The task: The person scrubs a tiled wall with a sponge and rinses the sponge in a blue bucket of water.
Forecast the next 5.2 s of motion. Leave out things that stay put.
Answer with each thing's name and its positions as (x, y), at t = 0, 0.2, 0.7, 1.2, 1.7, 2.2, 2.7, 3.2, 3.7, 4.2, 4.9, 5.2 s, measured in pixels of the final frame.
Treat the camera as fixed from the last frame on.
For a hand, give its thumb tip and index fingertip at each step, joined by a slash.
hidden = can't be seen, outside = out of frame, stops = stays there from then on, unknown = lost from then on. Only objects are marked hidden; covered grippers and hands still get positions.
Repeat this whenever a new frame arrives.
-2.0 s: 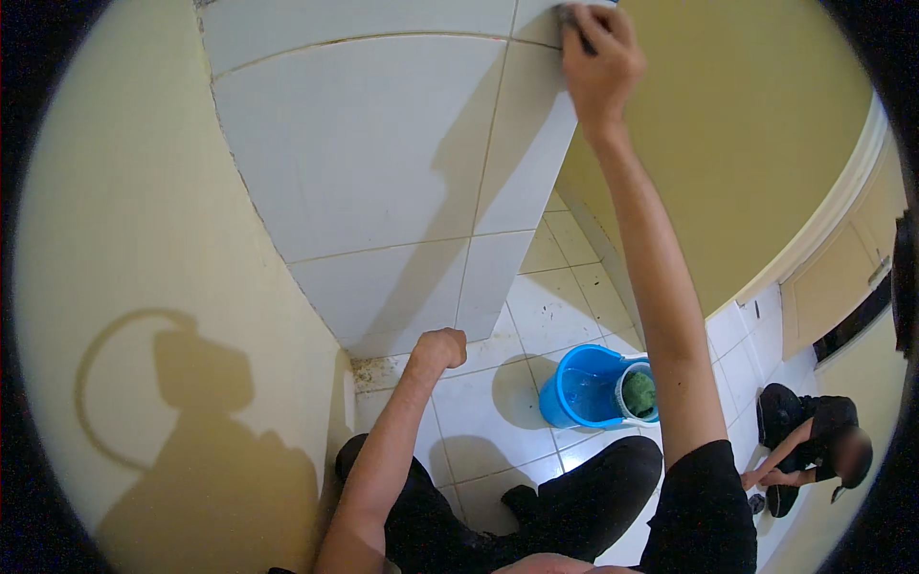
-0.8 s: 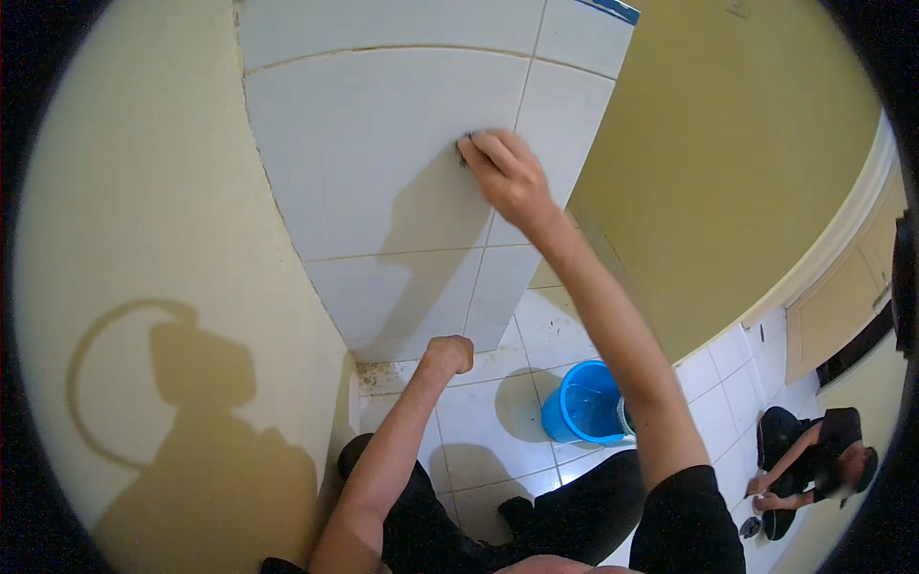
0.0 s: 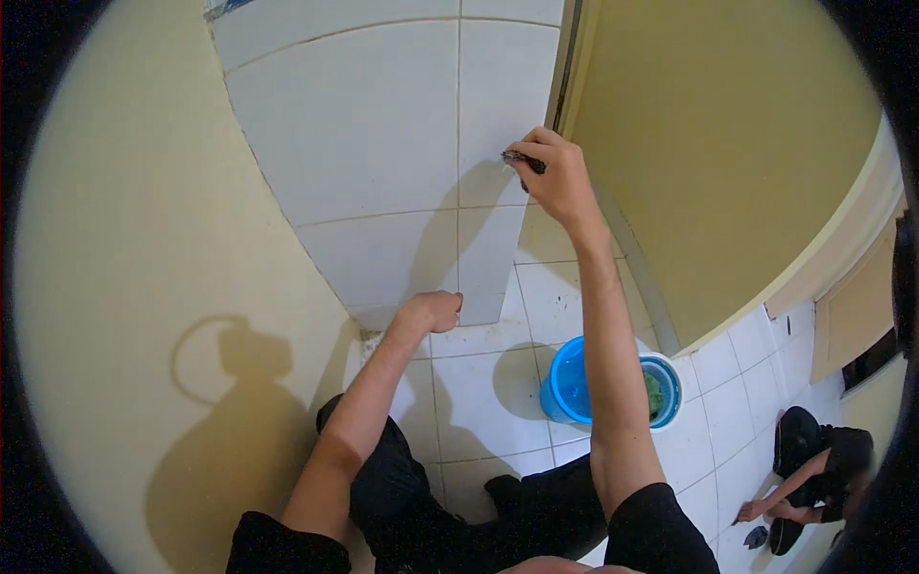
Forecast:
dark steel wool scouring sponge: (523, 162) (532, 171) (471, 193) (389, 140) outside outside (290, 15) (228, 41) (289, 21) (313, 10) (302, 23) (321, 18)
left hand: (448, 315)/(455, 308) (465, 284)/(471, 271) (503, 230)/(464, 183) (405, 147)/(381, 123) outside outside (304, 25)/(304, 2) (248, 33)/(249, 21) (287, 29)/(292, 16) (287, 18)/(298, 6) (279, 34)/(292, 21) (291, 29)/(308, 18)
right hand: (515, 163)/(512, 149) (524, 168)/(522, 157) (473, 159)/(481, 152) (493, 147)/(504, 148) (513, 134)/(517, 135) (511, 126)/(512, 127) (511, 131)/(512, 133) (523, 117)/(529, 93) (543, 111)/(555, 85) (552, 117)/(564, 89) (562, 122)/(576, 96) (553, 121)/(566, 94)

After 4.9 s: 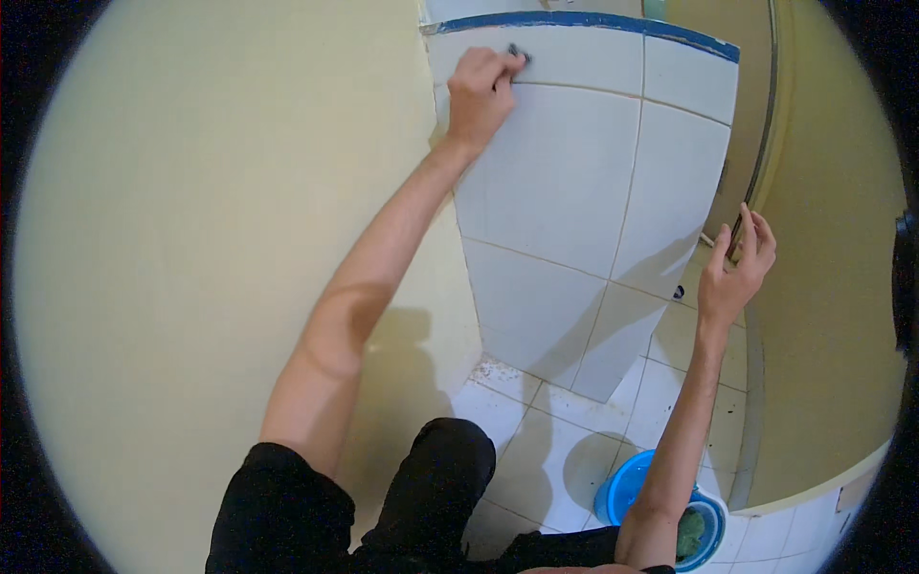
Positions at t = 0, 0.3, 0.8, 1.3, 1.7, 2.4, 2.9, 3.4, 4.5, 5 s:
dark steel wool scouring sponge: (514, 60) (531, 61) (523, 49) (454, 61) (526, 79) (479, 71) (455, 63) (475, 74) (453, 62) (469, 64)
left hand: (492, 63)/(505, 55) (503, 63)/(519, 58) (516, 63)/(531, 61) (461, 74)/(474, 64) (503, 80)/(511, 80) (488, 80)/(495, 74) (459, 68)/(465, 64) (470, 68)/(472, 66) (456, 71)/(459, 70) (466, 64)/(472, 61)
right hand: (727, 231)/(745, 206) (719, 226)/(737, 203) (738, 221)/(758, 195) (731, 216)/(752, 187) (732, 218)/(751, 191) (731, 221)/(750, 194) (743, 215)/(762, 190) (734, 221)/(754, 194) (732, 219)/(750, 189) (728, 217)/(747, 186)

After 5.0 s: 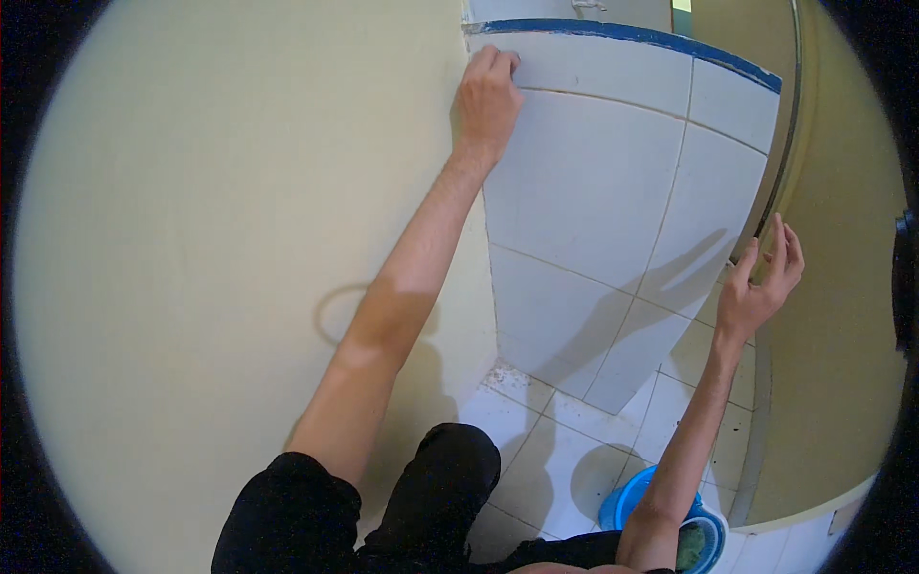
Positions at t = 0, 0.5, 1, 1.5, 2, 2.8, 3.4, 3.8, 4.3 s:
dark steel wool scouring sponge: (511, 66) (502, 59) (511, 89) (518, 57) (527, 88) (504, 41) (526, 40) (509, 34) (500, 34)
left hand: (508, 67)/(514, 63) (495, 72)/(503, 66) (506, 91)/(514, 86) (514, 71)/(524, 66) (522, 87)/(528, 82) (492, 49)/(494, 44) (505, 43)/(513, 36) (515, 44)/(522, 39) (507, 41)/(513, 36)
right hand: (756, 242)/(777, 213) (765, 241)/(786, 212) (766, 243)/(786, 215) (770, 244)/(792, 214) (781, 246)/(802, 218) (791, 252)/(813, 228) (787, 253)/(808, 228) stops

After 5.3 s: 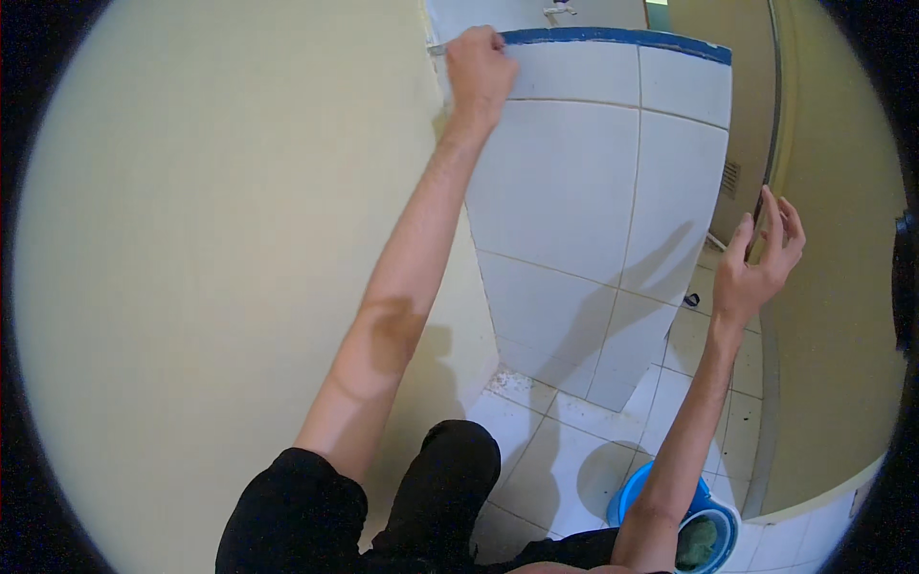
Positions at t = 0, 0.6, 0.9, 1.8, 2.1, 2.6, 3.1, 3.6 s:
dark steel wool scouring sponge: (497, 44) (497, 45) (502, 44) (512, 44) (578, 49) (565, 47) (550, 46) (512, 50)
left hand: (498, 52)/(498, 46) (505, 51)/(504, 49) (510, 49)/(509, 45) (511, 53)/(514, 48) (563, 60)/(565, 53) (620, 58)/(624, 51) (546, 52)/(557, 45) (509, 53)/(520, 46)

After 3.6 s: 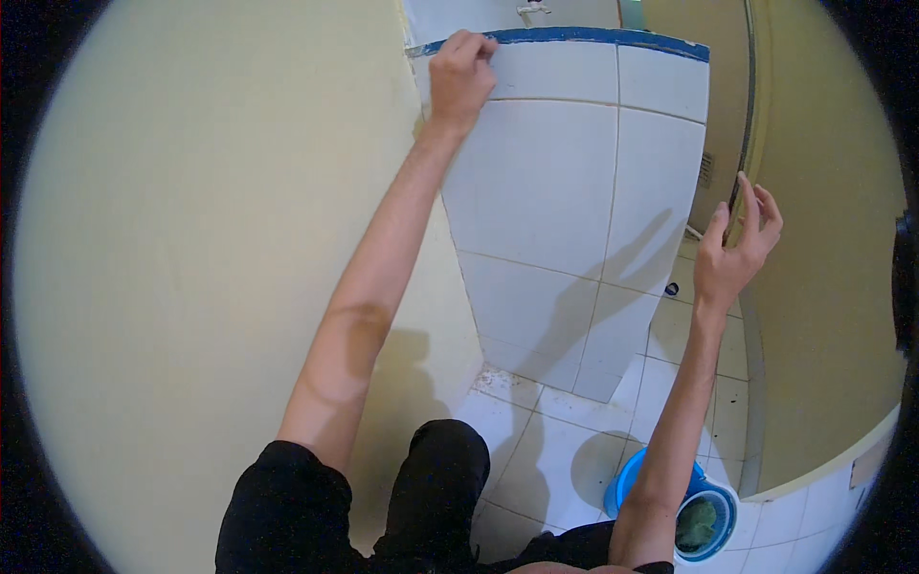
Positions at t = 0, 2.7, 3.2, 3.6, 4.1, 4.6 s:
left hand: (483, 53)/(494, 47) (641, 489)/(646, 490) (644, 494)/(648, 493) (653, 498)/(660, 495) (633, 508)/(642, 497) (712, 382)/(715, 378)

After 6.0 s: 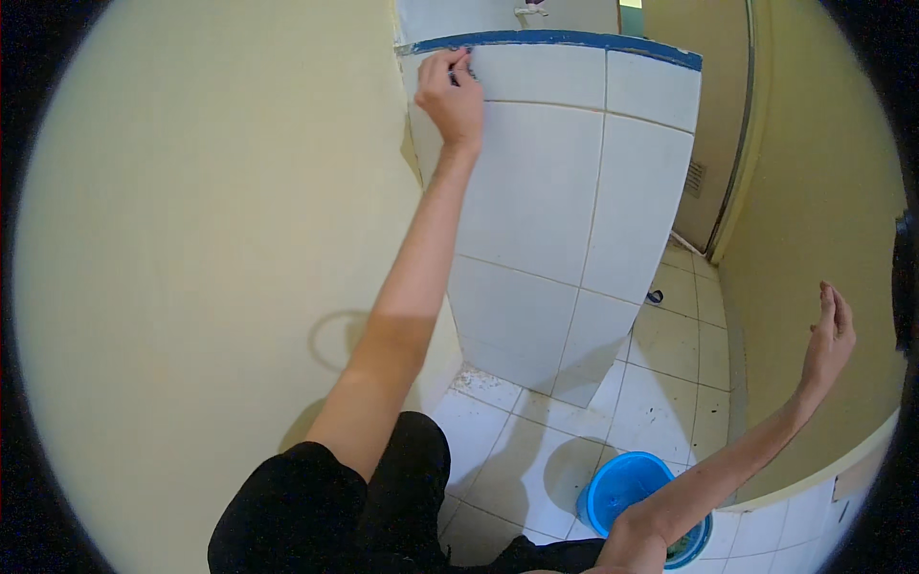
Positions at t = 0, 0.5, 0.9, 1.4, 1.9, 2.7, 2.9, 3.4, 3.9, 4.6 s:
dark steel wool scouring sponge: (462, 67) (542, 67) (618, 65) (556, 59) (516, 58) (692, 90) (618, 69) (677, 125) (694, 111) (667, 203)
left hand: (468, 60)/(471, 55) (542, 64)/(547, 59) (598, 63)/(603, 58) (546, 58)/(549, 57) (518, 58)/(524, 56) (678, 84)/(684, 82) (620, 72)/(628, 69) (658, 140)/(674, 139) (679, 145)/(691, 144) (652, 215)/(662, 212)
right hand: (830, 294)/(828, 284) (834, 292)/(833, 282) (827, 284)/(824, 278) (813, 268)/(812, 262) (793, 258)/(794, 253) (784, 264)/(784, 259) (801, 282)/(801, 277) stops

